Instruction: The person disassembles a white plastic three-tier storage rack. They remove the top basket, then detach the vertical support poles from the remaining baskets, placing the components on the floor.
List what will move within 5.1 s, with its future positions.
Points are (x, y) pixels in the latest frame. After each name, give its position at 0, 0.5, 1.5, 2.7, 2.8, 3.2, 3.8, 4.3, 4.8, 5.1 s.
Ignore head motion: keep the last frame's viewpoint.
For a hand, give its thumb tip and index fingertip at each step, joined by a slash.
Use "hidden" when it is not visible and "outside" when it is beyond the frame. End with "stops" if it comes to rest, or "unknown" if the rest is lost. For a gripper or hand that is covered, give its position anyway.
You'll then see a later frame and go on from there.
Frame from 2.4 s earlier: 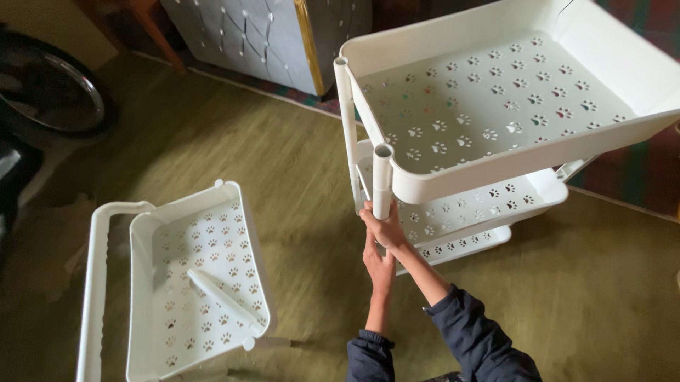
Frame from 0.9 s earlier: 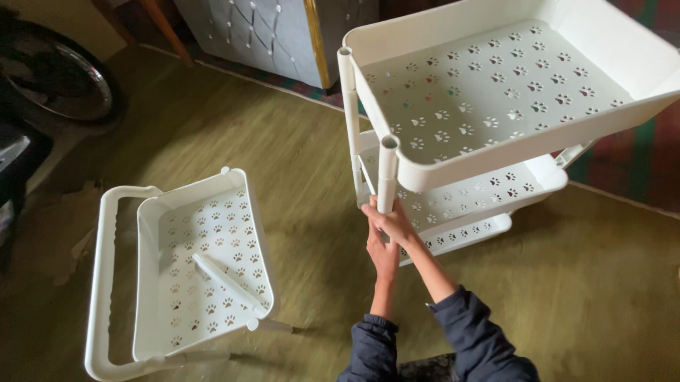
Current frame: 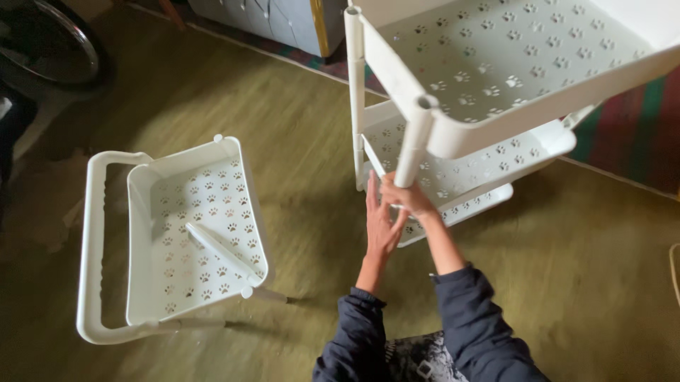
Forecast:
white paw-print basket with support poles: (510, 53) (517, 63) (493, 74) (467, 60) (466, 60) (460, 59) (460, 62) (463, 52) (469, 48) (471, 57)
white paw-print basket with support poles: (467, 164) (456, 159) (422, 159) (422, 154) (415, 143) (413, 140) (412, 140) stops
white paw-print base tray: (457, 212) (443, 211) (396, 205) (409, 211) (409, 206) (401, 191) (403, 200) (402, 197) stops
left hand: (410, 209)/(392, 182) (438, 220)/(419, 186) (444, 231)/(420, 201) (386, 188)/(371, 185) (399, 194)/(381, 190) (397, 200)/(390, 182) (395, 198)/(391, 187) (397, 204)/(390, 192) (401, 203)/(391, 191) (405, 202)/(394, 194)
right hand: (382, 188)/(397, 195) (416, 197)/(434, 205) (433, 220)/(449, 224) (480, 154)/(484, 159) (490, 140)/(502, 139) (389, 187)/(399, 173) (388, 168)/(390, 176) (385, 164)/(395, 178) (386, 166)/(399, 179) (387, 171)/(403, 184)

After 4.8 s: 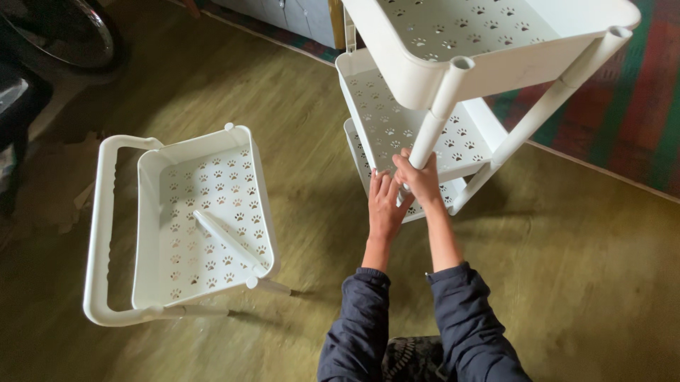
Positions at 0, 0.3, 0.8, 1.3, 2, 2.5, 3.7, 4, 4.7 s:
white paw-print basket with support poles: (483, 37) (485, 46) (487, 51) (479, 55) (479, 52) (477, 52) (466, 66) stops
white paw-print basket with support poles: (420, 125) (419, 128) (413, 131) (428, 148) (435, 152) (435, 157) (444, 170) (443, 170) (443, 164)
white paw-print base tray: (409, 186) (408, 188) (382, 180) (411, 209) (425, 213) (414, 216) (427, 221) stops
left hand: (410, 194)/(400, 182) (414, 194)/(403, 186) (420, 205)/(410, 175) (413, 182)/(409, 167) (384, 199)/(369, 187) (366, 200)/(348, 164) (391, 222)/(355, 184) (391, 222)/(356, 185) (386, 218)/(355, 181)
right hand: (395, 157)/(408, 170) (397, 162)/(413, 175) (434, 180)/(455, 187) (500, 176)/(509, 190) (559, 128)/(579, 120) (347, 175)/(355, 147) (346, 183)/(360, 198) (345, 181)/(361, 195) (347, 179)/(363, 192)

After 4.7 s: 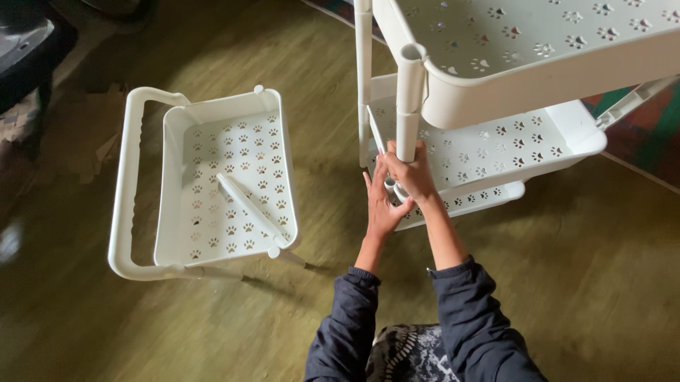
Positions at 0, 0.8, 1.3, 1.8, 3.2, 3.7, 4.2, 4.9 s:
white paw-print basket with support poles: (531, 48) (530, 49) (501, 51) (488, 54) (556, 34) (538, 30) (556, 47) (537, 45)
white paw-print basket with support poles: (483, 149) (483, 152) (421, 136) (429, 145) (459, 142) (456, 144) (461, 139) (444, 129)
white paw-print base tray: (459, 202) (460, 200) (393, 183) (397, 191) (450, 215) (446, 214) (438, 206) (401, 179)
left hand: (416, 198)/(388, 158) (410, 198)/(392, 162) (435, 207)/(415, 181) (466, 211)/(447, 186) (408, 194)/(394, 180) (415, 197)/(396, 189) (431, 209)/(418, 197) (485, 212)/(469, 208)
right hand: (384, 154)/(400, 169) (411, 185)/(420, 175) (454, 185)/(454, 186) (501, 191)/(490, 194) (401, 153)/(407, 173) (398, 151)/(409, 171) (430, 166)/(448, 181) (489, 158)/(499, 175)

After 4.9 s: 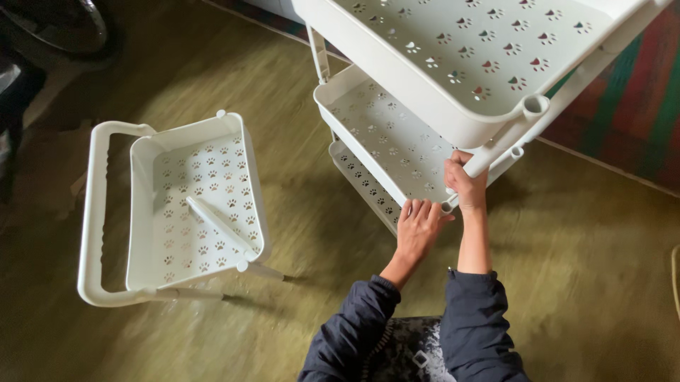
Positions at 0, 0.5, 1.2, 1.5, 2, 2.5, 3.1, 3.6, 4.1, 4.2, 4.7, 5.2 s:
white paw-print basket with support poles: (478, 53) (493, 63) (420, 51) (396, 49) (408, 53) (427, 55) (419, 62) (422, 72) (423, 76) (421, 77) (437, 76) (447, 75)
white paw-print basket with support poles: (404, 138) (400, 139) (386, 132) (376, 125) (383, 130) (402, 138) (403, 149) (381, 149) (389, 145) (390, 142) (394, 144) (396, 143)
white paw-print base tray: (370, 189) (384, 201) (378, 193) (366, 188) (369, 190) (377, 197) (378, 198) (351, 200) (364, 208) stops
left hand: (451, 215)/(435, 212) (357, 161)/(368, 144) (383, 165)/(371, 156) (390, 160)/(377, 153) (315, 161)/(275, 158) (314, 156)/(306, 153) (375, 193)/(363, 169) (409, 204)/(398, 190) (433, 207)/(418, 196) (433, 207)/(416, 190) (419, 205)/(394, 186) (344, 169)/(314, 148)
right hand: (448, 162)/(460, 177) (443, 168)/(449, 172) (474, 139)/(508, 136) (418, 153)/(422, 141) (394, 159)/(388, 158) (424, 158)/(417, 158) (431, 158)/(426, 127) (395, 172)/(407, 193) (423, 164)/(437, 185) (423, 163)/(438, 185) (426, 166)/(430, 176) (386, 187)/(405, 176)

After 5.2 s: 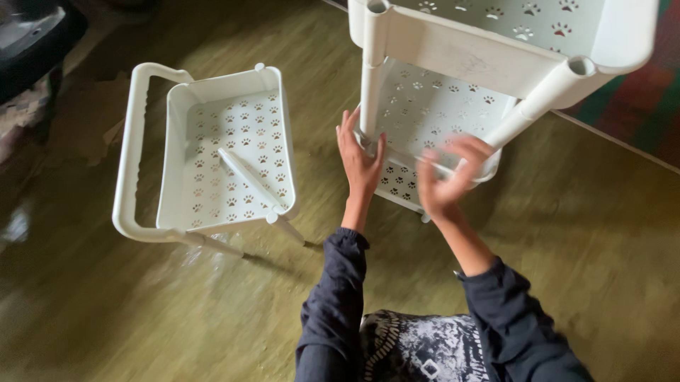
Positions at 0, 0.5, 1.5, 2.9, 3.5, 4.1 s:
white paw-print basket with support poles: (505, 40) (499, 37) (538, 5) outside outside outside
white paw-print basket with support poles: (436, 117) (443, 121) (454, 99) (422, 97) stops
left hand: (382, 136)/(355, 111) (379, 137)/(356, 112) (378, 143)/(356, 114) (587, 157)/(575, 149) (593, 249)/(584, 206) (615, 286)/(604, 234)
right hand: (429, 151)/(452, 139) (349, 111)/(355, 123) (406, 67)/(411, 76) (548, 238)/(549, 250) (556, 279)/(586, 292) (565, 296)/(587, 309)

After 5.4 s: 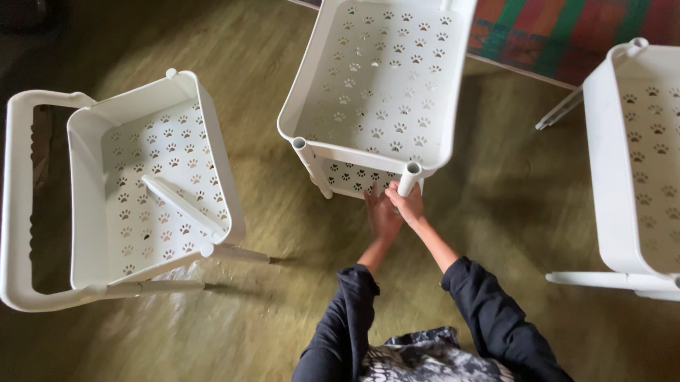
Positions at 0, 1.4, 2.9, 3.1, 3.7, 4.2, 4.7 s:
white paw-print basket with support poles: (377, 80) (380, 92) (414, 90) (413, 90) (413, 100) (414, 109) (416, 107)
white paw-print base tray: (356, 178) (369, 189) (404, 184) (405, 183) (405, 193) (400, 195) (392, 192)
left hand: (404, 205)/(396, 190) (415, 209)/(407, 197) (381, 213)/(363, 207) (384, 213)/(366, 193) (379, 223)/(378, 217) (383, 232)/(383, 219) (385, 235)/(381, 220)
right hand: (387, 189)/(394, 197) (406, 193)/(412, 198) (445, 166)/(480, 155) (437, 194)/(463, 188) (367, 206)/(374, 208) (373, 215)/(381, 221) (376, 211)/(381, 220)

